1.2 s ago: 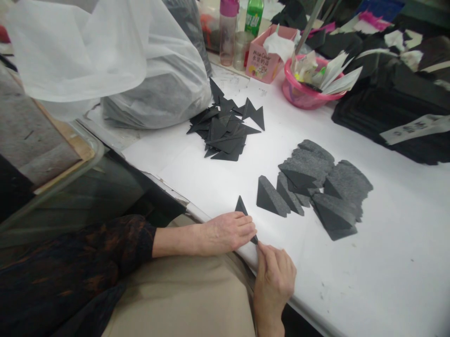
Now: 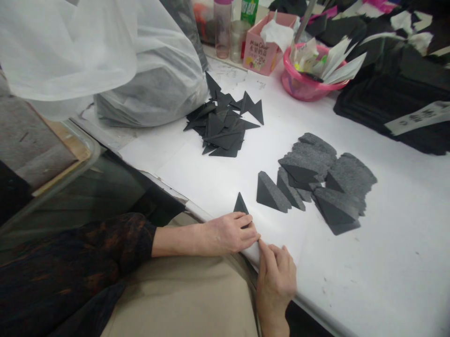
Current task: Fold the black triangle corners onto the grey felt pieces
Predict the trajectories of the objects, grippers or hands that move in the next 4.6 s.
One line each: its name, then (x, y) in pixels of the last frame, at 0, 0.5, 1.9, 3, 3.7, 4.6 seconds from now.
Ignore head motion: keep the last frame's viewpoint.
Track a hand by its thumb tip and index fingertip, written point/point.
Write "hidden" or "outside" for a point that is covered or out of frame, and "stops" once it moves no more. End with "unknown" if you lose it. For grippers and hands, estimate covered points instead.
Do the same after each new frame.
black triangle felt piece: (241, 205) (241, 205) (244, 222) (241, 223) (213, 133) (212, 129)
black triangle felt piece: (269, 193) (269, 193) (269, 193) (269, 192) (262, 205) (266, 209)
left hand: (251, 240)/(256, 236) (250, 240)/(257, 236) (239, 222)/(247, 205) (233, 233)/(239, 216) (224, 148)/(225, 128) (256, 212)/(258, 212)
right hand: (262, 251)/(261, 241) (263, 252)/(266, 243) (252, 250)/(259, 234) (267, 197)/(278, 196) (263, 216)/(271, 210) (276, 216)/(270, 211)

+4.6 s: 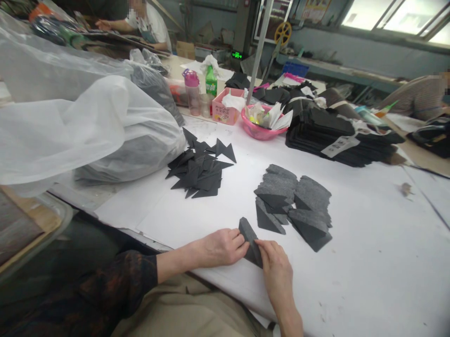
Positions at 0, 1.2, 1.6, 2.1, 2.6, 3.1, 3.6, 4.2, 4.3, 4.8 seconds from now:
black triangle felt piece: (250, 242) (237, 261) (236, 272) (233, 275) (233, 276) (233, 277) (233, 272) (234, 275) (234, 275) (232, 270)
left hand: (242, 248)/(245, 247) (242, 302)/(239, 280) (230, 253)/(229, 255) (230, 254)/(234, 251) (229, 255)/(231, 254) (230, 254)/(232, 252) (229, 254)/(232, 251) (228, 259)/(235, 254) (228, 260)/(235, 255) (230, 256)/(237, 252)
right hand: (261, 246)/(255, 242) (245, 262)/(248, 254) (238, 259)/(244, 258) (239, 263)/(238, 257) (240, 265)/(237, 258) (240, 265)/(236, 257) (239, 260)/(236, 253) (244, 269)/(240, 262) (245, 272)/(240, 261) (242, 268)/(238, 255)

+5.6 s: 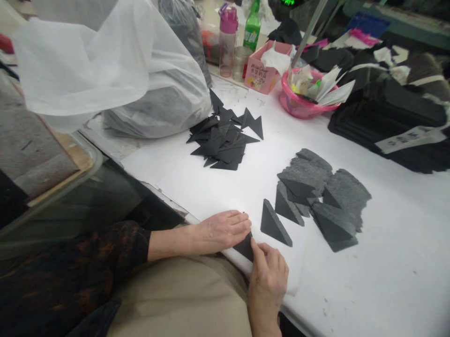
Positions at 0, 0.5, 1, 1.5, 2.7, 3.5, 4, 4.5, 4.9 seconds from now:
black triangle felt piece: (245, 245) (248, 246) (249, 238) (249, 230) (245, 218) stops
left hand: (244, 235)/(250, 232) (245, 241)/(252, 236) (247, 236)/(254, 234) (249, 242)/(257, 240) (255, 252)/(261, 250) (256, 255)/(260, 252) (255, 258)/(262, 254) stops
right hand: (256, 253)/(252, 240) (258, 263)/(255, 249) (259, 253)/(256, 239) (262, 261)/(259, 249) (263, 264)/(264, 257) (263, 266)/(263, 258) (264, 269)/(266, 261) (262, 268)/(264, 262) (264, 271)/(265, 262)

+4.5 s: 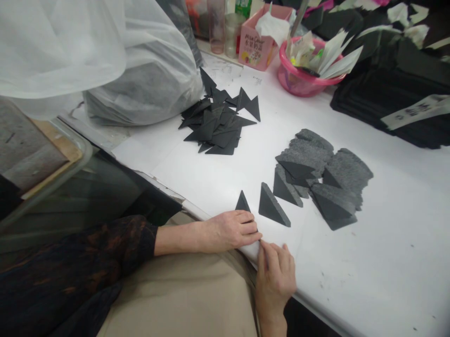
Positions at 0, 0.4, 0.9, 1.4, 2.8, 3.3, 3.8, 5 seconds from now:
black triangle felt piece: (243, 203) (243, 204) (244, 206) (248, 219) (248, 217) (241, 217) hidden hidden
black triangle felt piece: (271, 206) (271, 206) (271, 206) (271, 206) (271, 206) (271, 206) (271, 205) (261, 220)
left hand: (252, 238)/(260, 235) (252, 239)/(258, 236) (246, 233)/(254, 231) (241, 221)/(250, 221) (239, 220)/(244, 220) (245, 212)/(244, 206) (245, 199)/(246, 200) (256, 237)/(256, 237)
right hand: (261, 248)/(263, 242) (263, 251)/(263, 242) (254, 243)/(259, 229) (260, 258)/(262, 242) (255, 230)/(258, 234) (258, 231)/(254, 238) (276, 214)/(282, 214) (264, 220)/(264, 217)

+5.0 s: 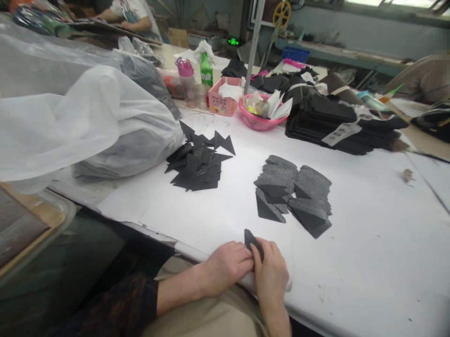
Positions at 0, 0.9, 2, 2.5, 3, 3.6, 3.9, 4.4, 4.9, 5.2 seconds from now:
black triangle felt piece: (252, 244) (248, 255) (247, 257) (247, 258) (245, 255) (246, 253) (246, 255) (245, 250) stops
left hand: (250, 264)/(251, 264) (244, 235)/(248, 232) (242, 239)/(243, 240) (242, 239)/(243, 239) (242, 236)/(242, 235) (240, 237)/(243, 234) (239, 239)/(246, 235) (243, 238)/(246, 235) (242, 241)/(249, 237) (245, 243)/(249, 238)
right hand: (254, 244)/(255, 240) (256, 251)/(253, 242) (257, 252)/(249, 240) (256, 253)/(249, 239) (254, 249)/(247, 237) (255, 252)/(252, 242) (258, 256)/(252, 244) (254, 248)/(250, 237) (258, 258)/(257, 250) (260, 262)/(256, 250)

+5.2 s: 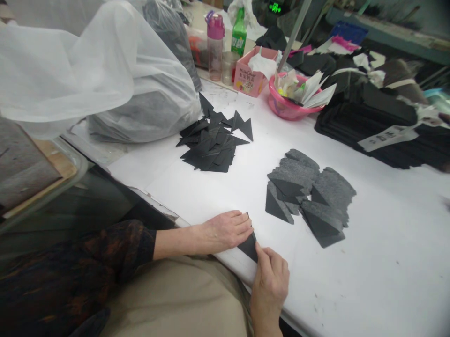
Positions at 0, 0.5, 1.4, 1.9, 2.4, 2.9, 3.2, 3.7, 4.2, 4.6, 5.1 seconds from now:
black triangle felt piece: (249, 243) (251, 246) (251, 235) (248, 224) (248, 224) (248, 224) (248, 225) (248, 226) (248, 228) stops
left hand: (247, 235)/(252, 231) (248, 241)/(255, 238) (252, 250)/(256, 247) (254, 257)/(258, 253) (256, 258)/(260, 255) (256, 263)/(261, 259) (256, 264)/(261, 261) (256, 268)/(260, 263) (257, 269)/(261, 264) stops
right hand: (259, 257)/(257, 244) (260, 264)/(260, 253) (264, 273)/(262, 262) (264, 273)/(261, 262) (263, 273)/(264, 268) (262, 273)/(266, 268) (263, 275)/(264, 269) (263, 276)/(264, 269) (265, 281)/(265, 271) (265, 282)/(265, 272) (269, 288)/(262, 271)

